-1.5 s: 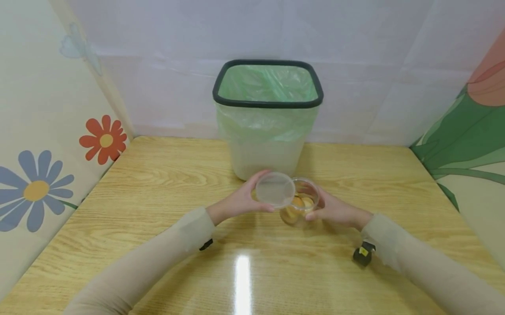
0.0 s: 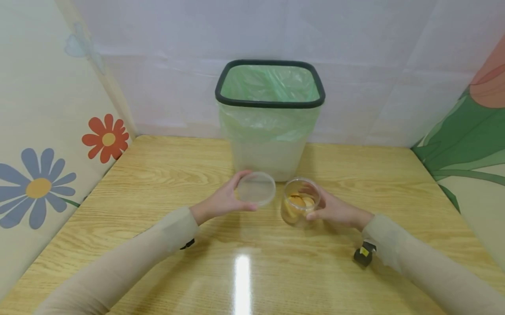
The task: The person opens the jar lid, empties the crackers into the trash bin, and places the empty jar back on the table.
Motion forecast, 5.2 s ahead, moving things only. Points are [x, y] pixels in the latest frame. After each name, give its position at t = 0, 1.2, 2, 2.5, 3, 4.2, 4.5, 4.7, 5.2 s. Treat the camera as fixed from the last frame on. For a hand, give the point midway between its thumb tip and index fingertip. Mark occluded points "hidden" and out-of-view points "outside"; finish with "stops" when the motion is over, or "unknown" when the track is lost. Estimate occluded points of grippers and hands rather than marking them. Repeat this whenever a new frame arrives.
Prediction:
translucent round plastic lid: [256, 189] [249, 197] [247, 201] [246, 203] [246, 206] [245, 212] stops
left hand: [246, 189] [238, 197] [235, 200] [235, 202] [236, 205] [232, 210] [227, 200] [225, 196] [218, 187]

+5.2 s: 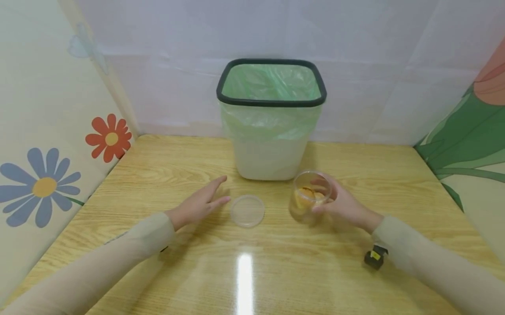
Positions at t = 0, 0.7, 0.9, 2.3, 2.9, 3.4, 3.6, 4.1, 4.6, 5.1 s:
clear plastic jar of crackers: [309, 196] [316, 191] [318, 190] [330, 180] [336, 174] [340, 173] [341, 172] [344, 169] [346, 165] [350, 159]
left hand: [219, 186] [213, 178] [211, 177] [199, 161] [196, 151] [192, 141] [190, 138] [189, 126] [192, 120] [193, 109]
right hand: [305, 190] [312, 185] [314, 185] [327, 177] [330, 172] [333, 171] [334, 170] [338, 165] [339, 162] [343, 157]

